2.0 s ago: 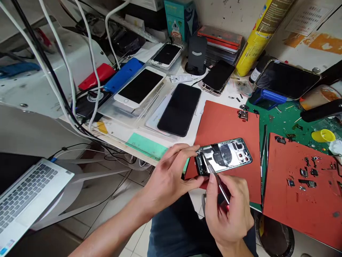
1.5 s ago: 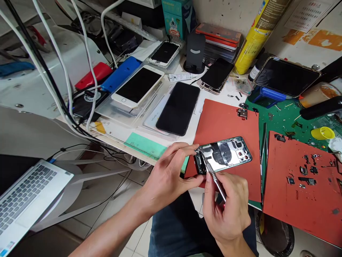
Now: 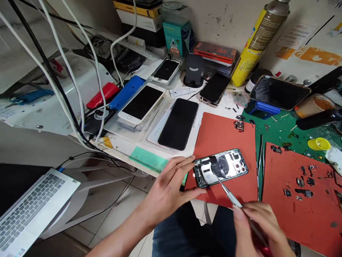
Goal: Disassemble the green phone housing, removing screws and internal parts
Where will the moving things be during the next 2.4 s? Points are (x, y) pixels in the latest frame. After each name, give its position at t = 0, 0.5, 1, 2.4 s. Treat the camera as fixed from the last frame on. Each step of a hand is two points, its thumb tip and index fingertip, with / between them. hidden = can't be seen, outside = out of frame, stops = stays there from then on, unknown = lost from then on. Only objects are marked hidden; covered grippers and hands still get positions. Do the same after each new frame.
green phone housing: (221, 168) (221, 170) (230, 182) (232, 188)
silver screwdriver with red cap: (238, 206) (246, 212) (259, 224) (272, 234)
left hand: (203, 190)/(198, 165) (202, 187)/(202, 167) (197, 211)/(200, 184) (221, 227)/(215, 204)
right hand: (236, 205)/(240, 209) (227, 203)/(222, 214) (232, 208)/(233, 225) (242, 217)/(228, 206)

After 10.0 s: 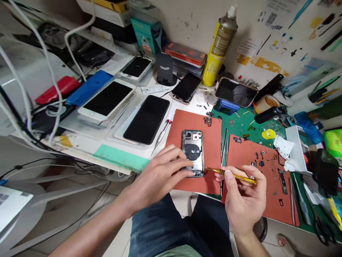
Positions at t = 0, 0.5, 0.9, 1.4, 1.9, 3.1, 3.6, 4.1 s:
gold screwdriver: (235, 176) (219, 169) (221, 172) (219, 174) (217, 171) (222, 174) (210, 174) (204, 179)
left hand: (191, 169)/(194, 166) (193, 171)/(192, 165) (191, 167)/(190, 169) (191, 168)/(190, 170) (192, 168)/(190, 170) (178, 189)/(187, 174) (181, 191)/(187, 178) (181, 192)/(187, 179)
right hand: (229, 174)/(242, 169) (215, 167)/(228, 161) (215, 171)/(228, 163) (211, 174)/(224, 165) (210, 173)/(221, 162) (215, 177)/(228, 163) (203, 181)/(211, 161) (200, 184)/(197, 165)

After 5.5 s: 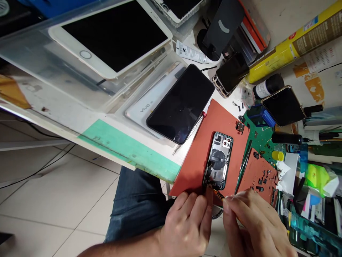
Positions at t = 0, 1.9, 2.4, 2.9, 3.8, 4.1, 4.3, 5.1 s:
gold screwdriver: (220, 197) (301, 232) (284, 227) (281, 232) (252, 217) (256, 224) (255, 223) (251, 222)
left hand: (207, 211)/(211, 205) (196, 203)/(217, 200) unknown
right hand: (230, 203)/(226, 203) (296, 231)/(316, 232) (280, 226)/(290, 226) (275, 228)/(288, 229) (252, 217)/(257, 210) (254, 221)/(261, 218) (252, 221)/(259, 218) (249, 224)/(254, 218)

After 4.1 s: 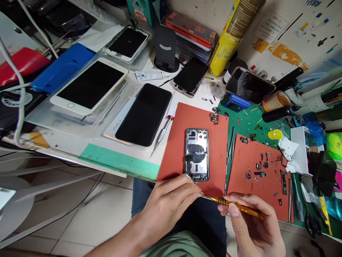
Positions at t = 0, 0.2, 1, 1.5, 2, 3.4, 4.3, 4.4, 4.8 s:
gold screwdriver: (235, 206) (235, 206) (232, 206) (233, 203) (231, 200) (221, 198) (211, 193) (209, 192) (199, 186)
left hand: (195, 192)/(201, 196) (197, 192)/(202, 197) (197, 191)/(201, 197) (198, 192)/(201, 199) (197, 192)/(200, 199) (179, 192)/(191, 183) (178, 195)/(190, 189) (177, 196)/(188, 192) (179, 199)/(190, 195)
right hand: (232, 204)/(241, 200) (230, 205)/(239, 201) (230, 208)/(235, 202) (231, 206)/(236, 199) (230, 204)/(236, 194) (210, 208)/(214, 188) (211, 202)/(207, 185) (213, 196)/(204, 187) (210, 187)/(198, 186)

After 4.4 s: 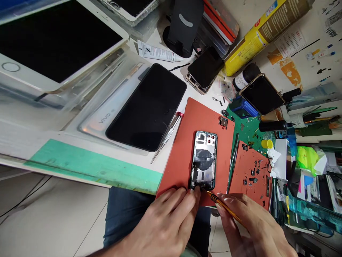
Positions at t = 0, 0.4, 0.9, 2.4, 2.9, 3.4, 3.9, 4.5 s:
gold screwdriver: (224, 207) (215, 201) (213, 199) (226, 212) (231, 213) (225, 210) (213, 210) (204, 199)
left hand: (187, 213)/(195, 204) (187, 215)/(196, 206) (200, 226)/(195, 209) (188, 212)/(198, 204) (179, 223)/(191, 207) (179, 220)/(193, 203) (181, 217)/(194, 205) (184, 217)/(195, 205)
right hand: (225, 210)/(222, 203) (226, 202)/(216, 203) (226, 202)/(214, 204) (222, 202)/(212, 202) (229, 209)/(228, 202) (223, 204)/(221, 197) (216, 207)/(206, 205) (219, 205)/(206, 206)

